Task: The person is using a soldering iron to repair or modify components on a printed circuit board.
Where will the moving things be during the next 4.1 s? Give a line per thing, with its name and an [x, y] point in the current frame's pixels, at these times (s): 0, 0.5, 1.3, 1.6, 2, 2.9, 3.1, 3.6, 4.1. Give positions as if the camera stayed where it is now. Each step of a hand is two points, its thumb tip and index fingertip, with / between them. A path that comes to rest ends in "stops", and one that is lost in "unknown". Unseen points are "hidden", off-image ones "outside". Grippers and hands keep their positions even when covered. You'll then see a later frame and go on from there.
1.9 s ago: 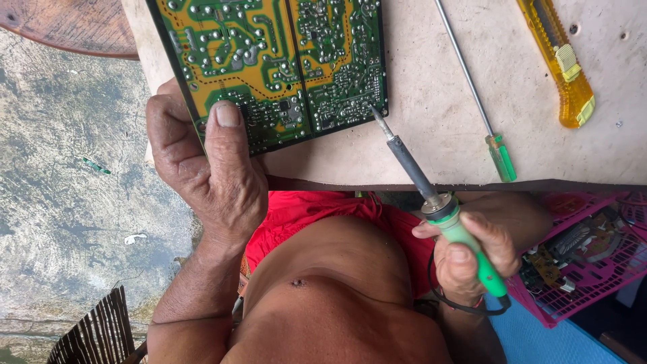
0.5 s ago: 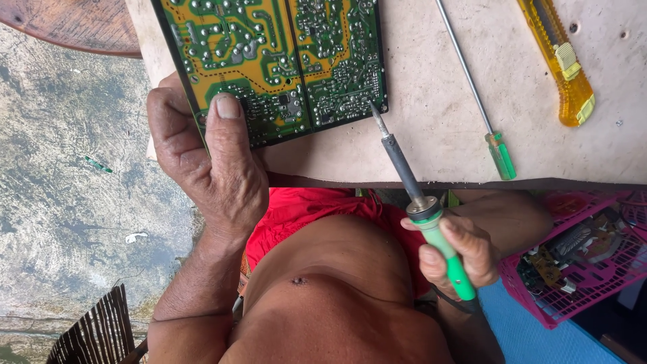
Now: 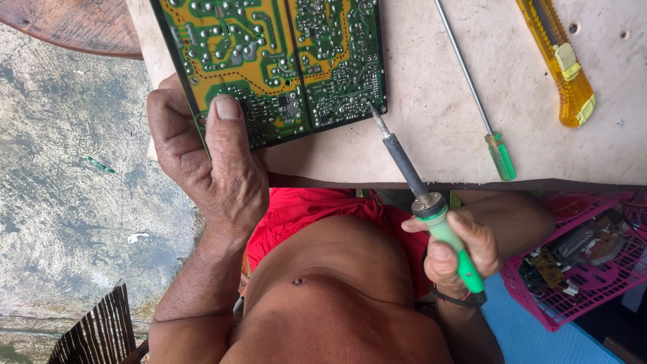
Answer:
green and yellow circuit board: [275, 51] [276, 52] [278, 51] [278, 51] [277, 51] [276, 52] [275, 52] [275, 50] [361, 80]
green-handled soldering iron: [430, 207] [417, 217] [408, 225] [412, 228] [417, 227] [427, 224] [425, 224] [488, 203] [518, 111]
left hand: [215, 102]/[211, 110] [221, 103]/[210, 117] [228, 104]/[213, 122] [232, 106]/[222, 115] [232, 106]/[220, 111] [227, 106]/[214, 120] [227, 104]/[214, 120] [201, 71]/[194, 75] [239, 19]/[280, 11]
right hand: [435, 240]/[452, 215] [417, 259]/[434, 241] [400, 258]/[415, 247] [404, 262]/[418, 248] [410, 260]/[422, 247] [422, 264]/[447, 244] [422, 262]/[445, 245] [458, 250]/[490, 238] [463, 158]/[504, 158]

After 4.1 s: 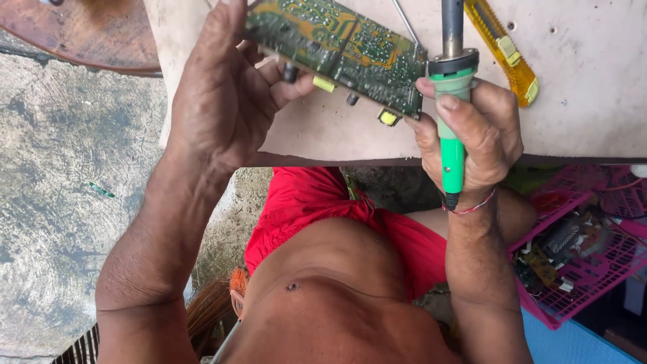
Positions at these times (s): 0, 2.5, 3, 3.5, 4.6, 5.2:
green and yellow circuit board: [334, 51] [427, 33] [381, 52] [317, 57] [291, 60] [288, 54]
green-handled soldering iron: [453, 66] [509, 16] [464, 42] [407, 90] [411, 206] [370, 225]
left hand: [241, 4]/[271, 6] [428, 51]/[403, 20] [395, 83]/[392, 7] [335, 146]/[304, 103] [283, 119]/[264, 96] [260, 109]/[261, 91]
right hand: [421, 113]/[447, 102] [454, 68]/[503, 41] [412, 100]/[459, 76] [366, 135]/[393, 127] [408, 248]/[415, 233] [378, 263]/[384, 246]

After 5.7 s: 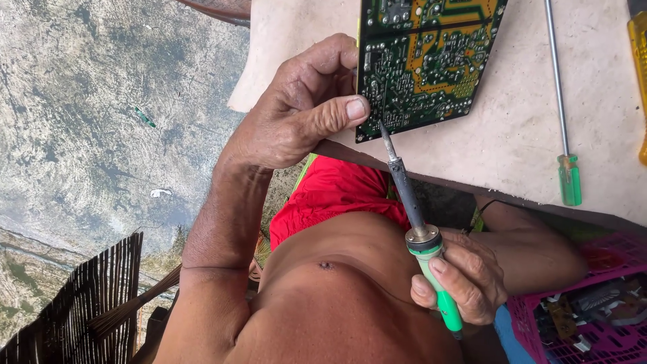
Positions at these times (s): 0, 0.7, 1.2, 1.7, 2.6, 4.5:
green and yellow circuit board: [427, 49] [425, 46] [423, 43] [426, 39] [420, 37] outside
green-handled soldering iron: [425, 241] [429, 236] [453, 211] [440, 212] [447, 205] outside
left hand: [366, 108]/[371, 85] [365, 105]/[366, 87] [361, 99]/[369, 80] [362, 89]/[368, 69] [360, 86]/[368, 64] [412, 68]/[397, 75]
right hand: [424, 282]/[436, 264] [427, 273]/[440, 257] [463, 250]/[477, 226] [435, 242]/[451, 232] [450, 240]/[461, 225] outside

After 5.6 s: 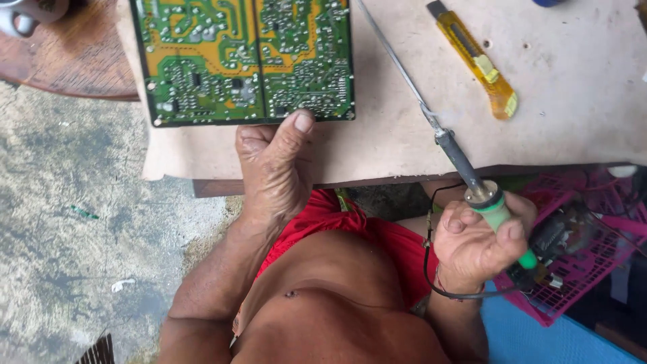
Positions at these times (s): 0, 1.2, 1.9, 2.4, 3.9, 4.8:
green and yellow circuit board: [245, 42] [249, 57] [248, 62] [247, 64] [248, 67] [243, 66]
green-handled soldering iron: [484, 196] [414, 229] [403, 227] [414, 219] [422, 222] [412, 220]
left hand: [309, 113]/[296, 89] [317, 126]/[290, 95] [319, 126]/[296, 101] [315, 126]/[288, 96] [319, 128]/[293, 102] [314, 126]/[286, 98]
right hand: [514, 229]/[506, 203] [418, 267]/[433, 248] [406, 264]/[420, 245] [427, 257]/[437, 231] [439, 257]/[447, 233] [422, 255]/[434, 234]

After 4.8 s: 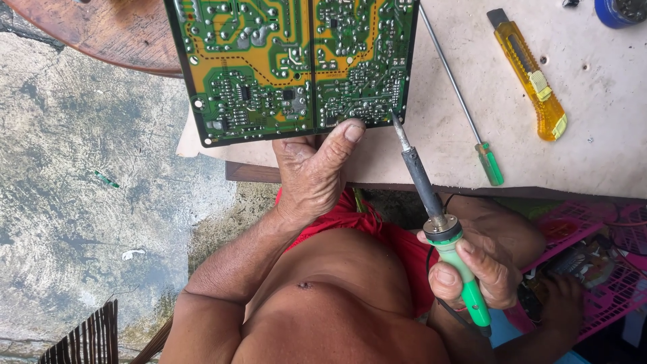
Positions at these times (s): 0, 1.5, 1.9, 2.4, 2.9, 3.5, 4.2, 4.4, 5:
green and yellow circuit board: [296, 55] [294, 63] [284, 76] [275, 86] [288, 74] [325, 51] [333, 57] [336, 48] [405, 20]
green-handled soldering iron: [443, 231] [429, 239] [421, 238] [420, 233] [424, 235] [482, 173] [464, 94] [479, 79] [584, 29]
left hand: [358, 123]/[333, 91] [362, 128]/[322, 91] [365, 143]/[360, 133] [351, 160]/[367, 141] [327, 165]/[361, 139] [372, 123]/[357, 111] [358, 133]/[350, 114] [368, 134]/[354, 98] [431, 42]/outside
right hand: [449, 267]/[465, 248] [429, 273]/[444, 257] [416, 273]/[432, 259] [413, 263]/[425, 253] [419, 268]/[430, 255] [446, 207]/[480, 203] [422, 132]/[454, 121] [437, 117]/[468, 108] [517, 86]/[573, 63]

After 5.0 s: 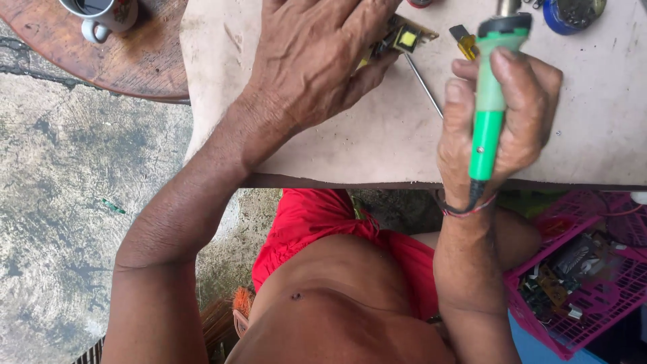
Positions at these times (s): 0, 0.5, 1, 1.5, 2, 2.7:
green and yellow circuit board: [369, 35] [378, 32] [321, 63] [328, 64] [327, 65] [318, 65]
green-handled soldering iron: [503, 30] [502, 165] [447, 230] [437, 225] [422, 217] [409, 207]
left hand: [394, 52]/outside [394, 46]/[377, 17] [331, 117]/[327, 94] [323, 111]/[332, 67] [324, 116]/[324, 70] [317, 100]/[320, 71]
right hand: [463, 81]/[499, 58] [480, 206]/[505, 185] [451, 264]/[461, 252] [432, 256]/[456, 239] [432, 251]/[450, 219] [417, 238]/[433, 216]

